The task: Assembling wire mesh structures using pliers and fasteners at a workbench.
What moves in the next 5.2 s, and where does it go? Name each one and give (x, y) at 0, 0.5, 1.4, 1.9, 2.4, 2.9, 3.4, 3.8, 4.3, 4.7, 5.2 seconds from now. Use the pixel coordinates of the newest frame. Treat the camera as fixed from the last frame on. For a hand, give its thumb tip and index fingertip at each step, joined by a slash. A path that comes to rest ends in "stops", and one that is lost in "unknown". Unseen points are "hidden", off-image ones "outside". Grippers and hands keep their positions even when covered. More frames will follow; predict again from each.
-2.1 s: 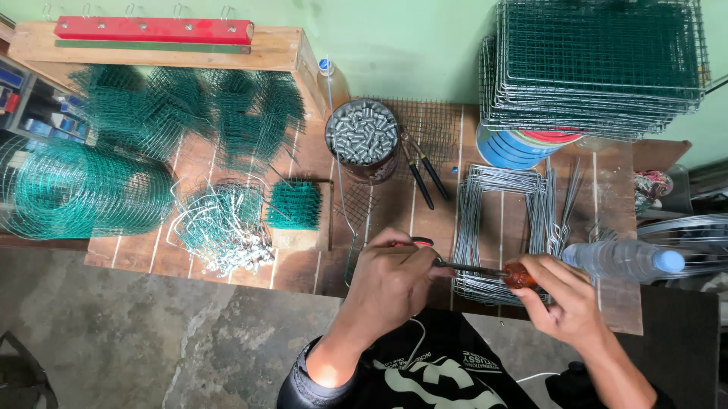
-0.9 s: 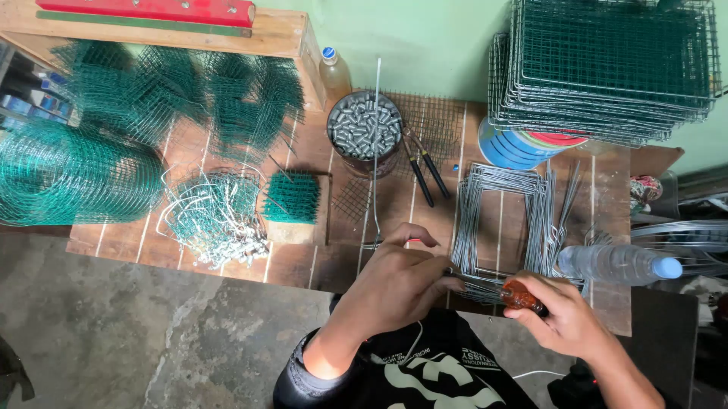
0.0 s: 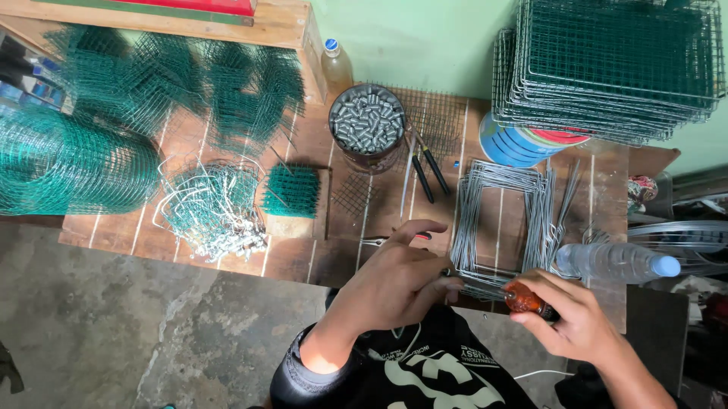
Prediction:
screwdriver with amber handle: (506, 292) (514, 283) (513, 285) (515, 280) (507, 268) (507, 275) (513, 272) (510, 265) (512, 261) (512, 262) (490, 248)
small mesh panel with long wire stem: (402, 216) (405, 212) (379, 227) (383, 222) (374, 216) (406, 220) (399, 217) (390, 206) (390, 227) (389, 213) (361, 212)
left hand: (455, 289)/(451, 277) (456, 286)/(445, 284) (459, 272)/(450, 262) (468, 278)/(447, 272) (451, 264)/(440, 261) (459, 273)/(467, 226) (465, 270)/(476, 244) (464, 261)/(473, 234) (468, 265)/(469, 224) (464, 265)/(458, 245) (440, 249)/(441, 226)
right hand: (514, 316)/(515, 284) (517, 278)/(535, 263) (519, 307)/(529, 276) (520, 281)/(534, 264) (514, 274)/(525, 250) (515, 291)/(519, 268) (524, 271)/(535, 260) (525, 256)/(534, 249) (525, 254)/(532, 247) (516, 259)/(528, 251) (487, 260)/(497, 249)

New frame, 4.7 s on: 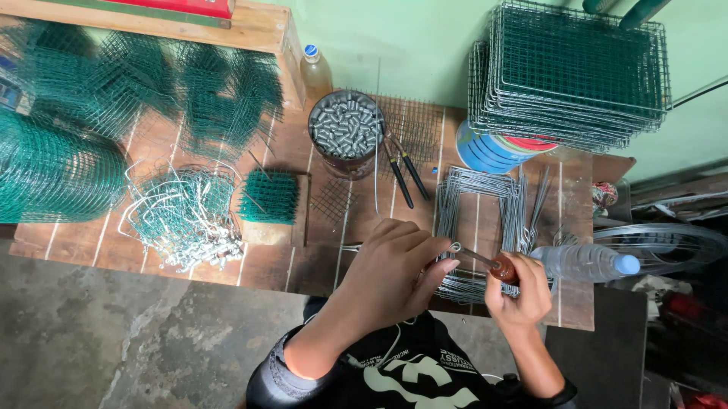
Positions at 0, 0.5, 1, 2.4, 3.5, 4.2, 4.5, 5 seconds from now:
screwdriver with amber handle: (493, 265) (470, 252) (451, 241) (422, 205) stops
red-handled long-nose pliers: (366, 247) (366, 247) (366, 247) (393, 206) (422, 203) (437, 208) (436, 202) (431, 190)
small mesh panel with long wire stem: (378, 217) (350, 216) (287, 217) (299, 152) (304, 159) (310, 165) (310, 163) (308, 150)
left hand: (451, 267)/(445, 247) (427, 252)/(429, 230) (361, 243)/(362, 219) (359, 222)/(369, 190) (382, 223)/(376, 214) (396, 229)/(395, 206) (403, 218)/(397, 202) (405, 210)/(411, 174)
right hand: (496, 262)/(508, 254) (467, 264)/(477, 254) (458, 251)/(458, 241) (415, 241)/(433, 234) (419, 231)/(452, 229) (436, 225)/(460, 228) (425, 229)/(453, 224) (428, 246)/(430, 225)

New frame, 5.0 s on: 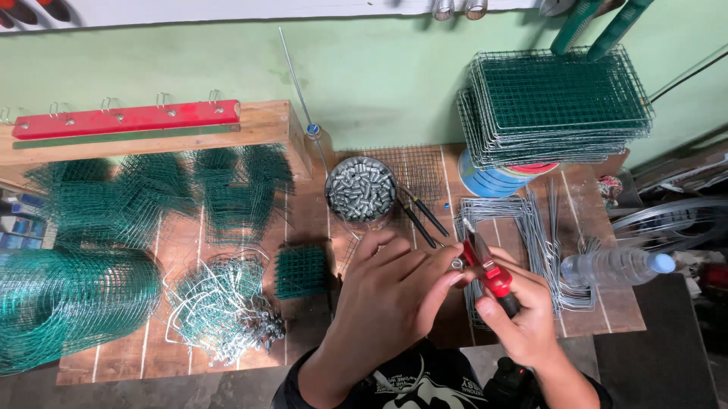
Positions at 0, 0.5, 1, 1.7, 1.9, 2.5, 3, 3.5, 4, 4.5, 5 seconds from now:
red-handled long-nose pliers: (488, 268) (499, 256) (472, 261) (481, 261) (477, 256) (480, 257) (486, 264) (478, 264) (474, 249) (479, 257) (504, 272)
small mesh panel with long wire stem: (353, 242) (352, 232) (334, 235) (349, 233) (351, 228) (357, 222) (365, 232) (365, 233) (397, 234) (416, 259) (437, 282)
left hand: (457, 279)/(454, 246) (450, 269)/(445, 243) (433, 252)/(424, 231) (438, 256)/(441, 237) (441, 252)/(438, 231) (444, 254)/(438, 238) (447, 268)/(442, 257) (449, 264)/(444, 257) (421, 224)/(415, 205) (411, 232)/(400, 232) (410, 241)/(394, 230)
right hand: (477, 299)/(470, 275) (469, 271)/(490, 271) (450, 279)/(473, 261) (459, 271)/(487, 264) (461, 268)/(485, 260) (464, 265)/(485, 258) (475, 266)/(488, 262) (471, 265)/(482, 261) (442, 280)/(467, 280) (445, 261)/(465, 276) (461, 283)/(484, 283)

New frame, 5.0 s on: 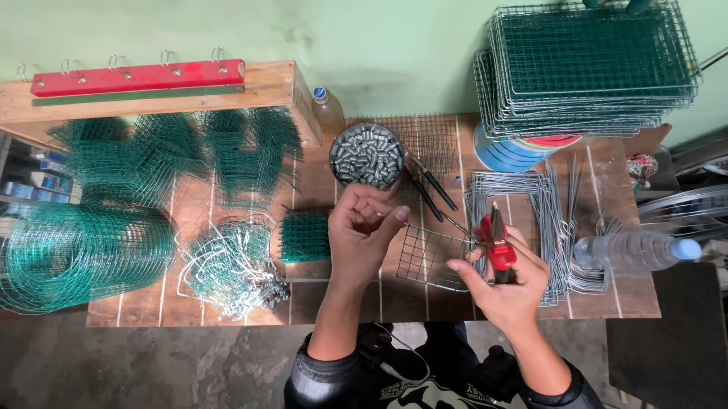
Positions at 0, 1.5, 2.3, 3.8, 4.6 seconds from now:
red-handled long-nose pliers: (498, 245) (531, 215) (491, 185) (510, 213) (580, 200)
small mesh panel with long wire stem: (429, 253) (412, 214) (379, 198) (399, 231) (418, 249)
left hand: (403, 211)/(388, 200) (406, 239)/(413, 225) (384, 228)/(384, 205) (395, 236)/(401, 218) (424, 251)/(430, 230)
right hand: (454, 256)/(478, 256) (489, 230)/(507, 236) (477, 202)/(490, 208) (489, 209)/(501, 200) (479, 205)/(520, 211)

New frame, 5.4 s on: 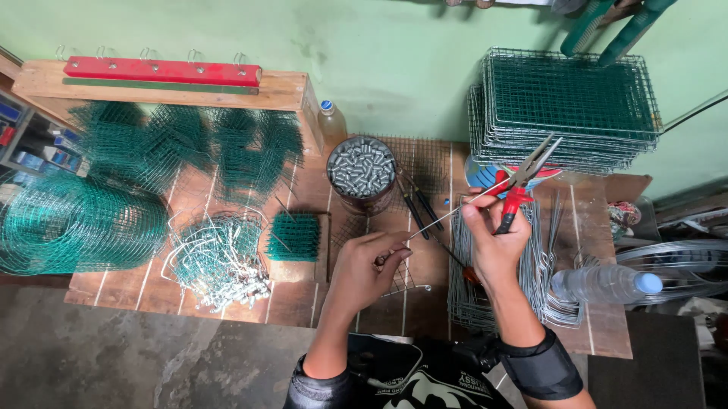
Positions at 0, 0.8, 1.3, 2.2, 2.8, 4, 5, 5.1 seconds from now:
screwdriver with amber handle: (466, 272) (466, 272) (466, 272) (474, 257) (455, 227) (454, 246) (441, 243) (440, 243)
red-handled long-nose pliers: (519, 186) (444, 220) (414, 277) (410, 282) stops
small mesh panel with long wire stem: (400, 250) (372, 246) (362, 250) (377, 250) (400, 224) (389, 232) (385, 240) (384, 240)
left hand: (406, 253)/(409, 234) (370, 233)/(368, 214) (355, 235)/(352, 209) (368, 225)/(362, 202) (401, 203)/(407, 174) (390, 210)/(401, 181) (390, 213)/(397, 183) (387, 212)/(393, 182)
right hand: (465, 210)/(485, 215) (445, 228)/(454, 231) (420, 293)/(423, 282) (471, 262)/(474, 257) (455, 239)/(456, 228) (444, 256)/(451, 233) (435, 254)/(446, 234) (435, 254)/(446, 235)

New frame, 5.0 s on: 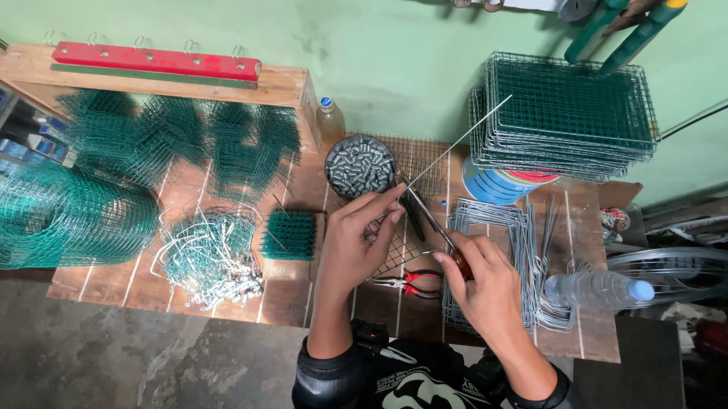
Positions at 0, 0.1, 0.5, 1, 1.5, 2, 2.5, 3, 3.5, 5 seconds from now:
right hand: (438, 256)/(450, 235) (438, 255)/(450, 236) (438, 256)/(448, 235) (437, 262)/(446, 234) (444, 266)/(443, 229) (445, 272)/(445, 234) (445, 276)/(444, 239) (448, 272)/(448, 236) (449, 275)/(448, 237) (456, 280)/(465, 242)

